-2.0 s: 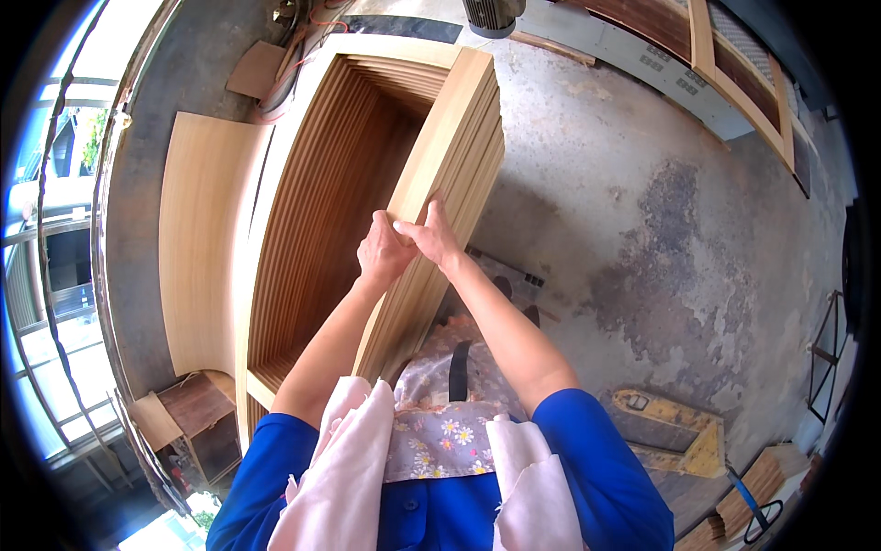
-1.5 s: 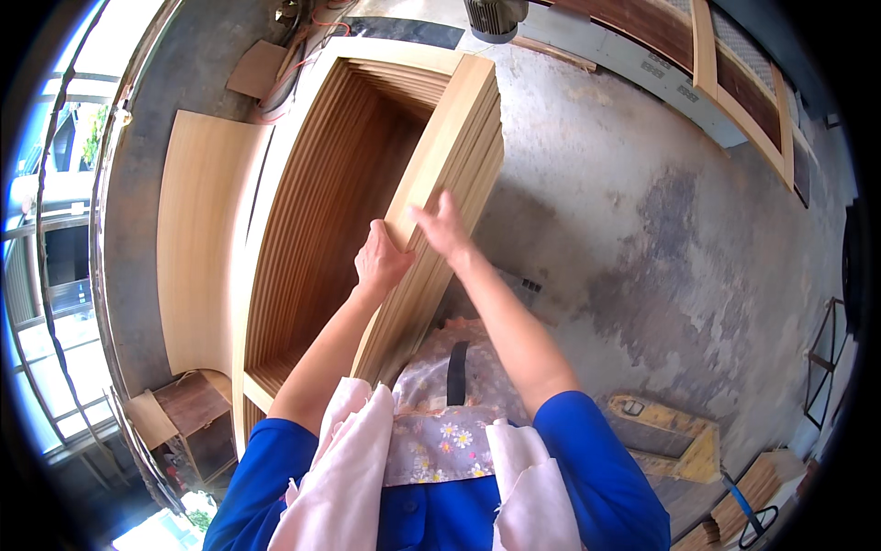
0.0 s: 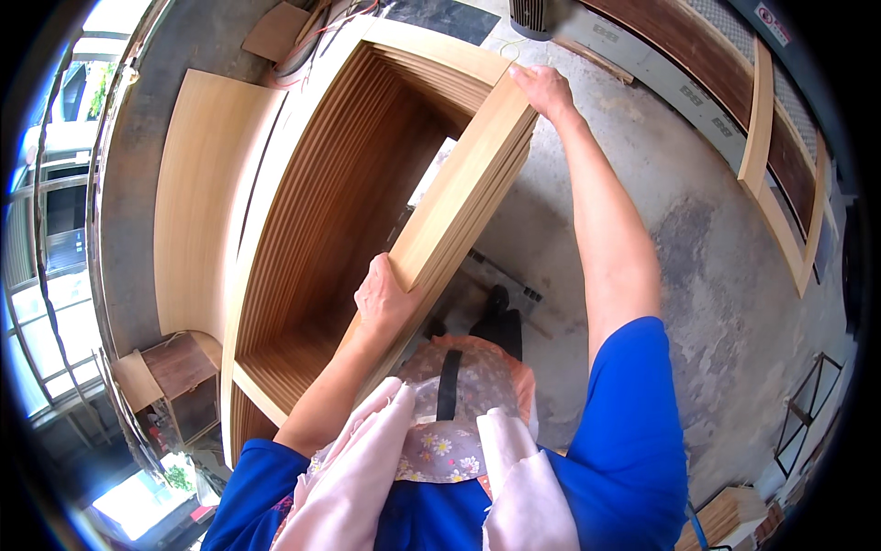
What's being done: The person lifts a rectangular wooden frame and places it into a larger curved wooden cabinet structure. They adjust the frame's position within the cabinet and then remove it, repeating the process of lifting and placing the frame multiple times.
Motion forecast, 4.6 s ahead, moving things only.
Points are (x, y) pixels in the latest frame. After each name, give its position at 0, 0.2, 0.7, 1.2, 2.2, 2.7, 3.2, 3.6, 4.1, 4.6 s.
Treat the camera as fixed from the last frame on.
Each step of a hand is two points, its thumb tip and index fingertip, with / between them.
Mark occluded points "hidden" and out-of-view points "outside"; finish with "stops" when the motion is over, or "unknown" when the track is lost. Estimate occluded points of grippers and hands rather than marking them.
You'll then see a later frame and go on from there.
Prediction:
rectangular wooden door frame with crossbar: (337, 234) (339, 235) (341, 246) (335, 250) (241, 364) stops
left hand: (415, 289)/(387, 264) (413, 290)/(387, 268) (413, 287)/(385, 261) (420, 274)/(387, 249) (387, 370)/(349, 355) (540, 440)/(544, 426) (564, 457)/(571, 446) (553, 465)/(558, 459) (545, 475)/(544, 474) (531, 475)/(522, 474)
right hand: (510, 74)/(523, 78) (506, 73)/(518, 82) (513, 66)/(531, 70) (431, 266)/(439, 235) (465, 416)/(461, 404) (533, 419)/(525, 412) (562, 445)/(551, 445) (547, 456)/(540, 453) (529, 474)/(524, 471) (507, 484)/(510, 478)

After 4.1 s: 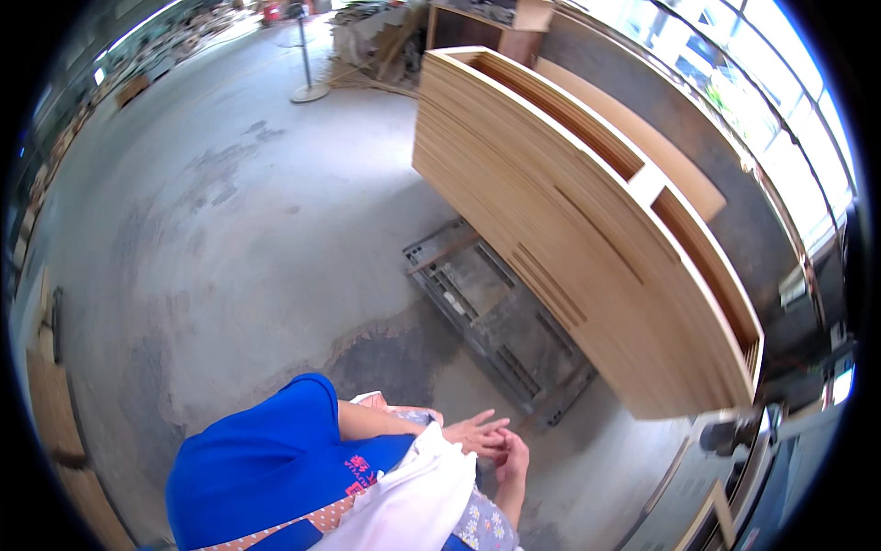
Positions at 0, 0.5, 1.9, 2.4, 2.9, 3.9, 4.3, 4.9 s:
left hand: (479, 455)/(503, 455) (500, 438)/(516, 427) (504, 455)/(512, 446) (522, 404)/(528, 395) (516, 382)/(532, 372) (505, 348)/(510, 342) (507, 360)/(521, 349) (519, 385)/(534, 388)
right hand: (509, 436)/(498, 428) (508, 409)/(492, 411) (504, 424)/(492, 430) (523, 379)/(512, 385) (530, 356)/(521, 357) (506, 328)/(500, 331) (518, 336)/(511, 337) (537, 377)/(532, 374)

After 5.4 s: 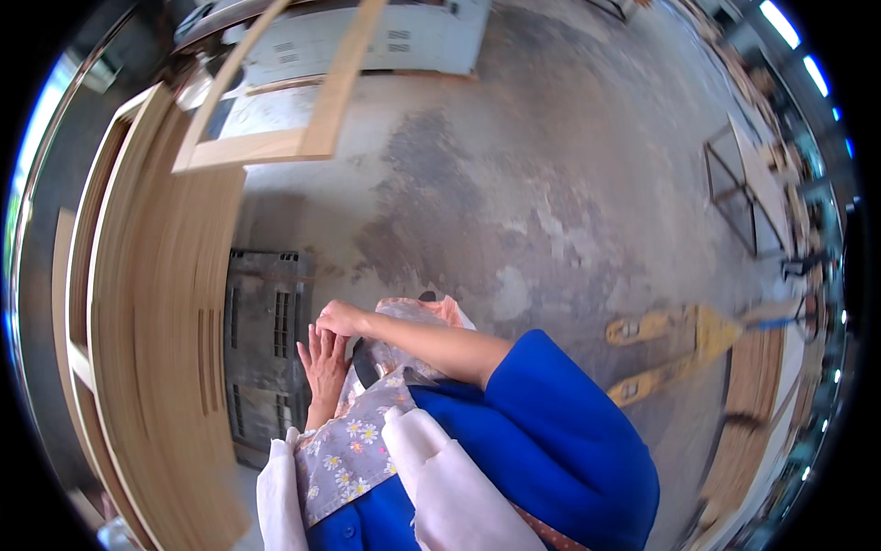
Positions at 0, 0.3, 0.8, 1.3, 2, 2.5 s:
left hand: (346, 359)/(340, 330) (339, 355)/(337, 323) (348, 356)/(338, 323) (347, 351)/(344, 318) (352, 364)/(349, 331) (344, 375)/(331, 353)
right hand: (317, 325)/(319, 331) (315, 315)/(318, 321) (317, 318)/(314, 325) (325, 311)/(324, 316) (327, 327)/(324, 338) (310, 355)/(312, 365)

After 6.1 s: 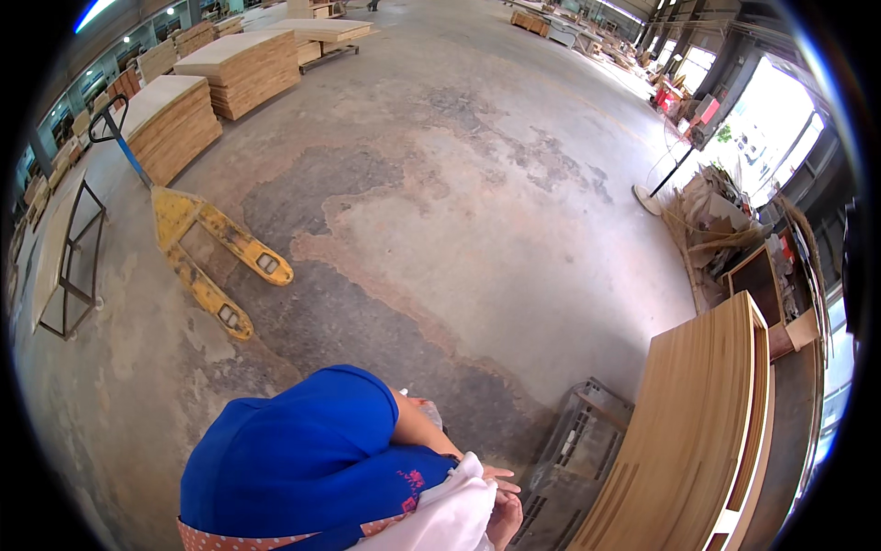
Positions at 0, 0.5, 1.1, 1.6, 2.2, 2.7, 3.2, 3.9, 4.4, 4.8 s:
left hand: (482, 506)/(497, 511) (484, 511)/(500, 514) (477, 517)/(492, 521) (466, 518)/(483, 526) (458, 516)/(472, 525) (463, 510)/(475, 515) (461, 510)/(474, 516) (460, 512)/(481, 517) stops

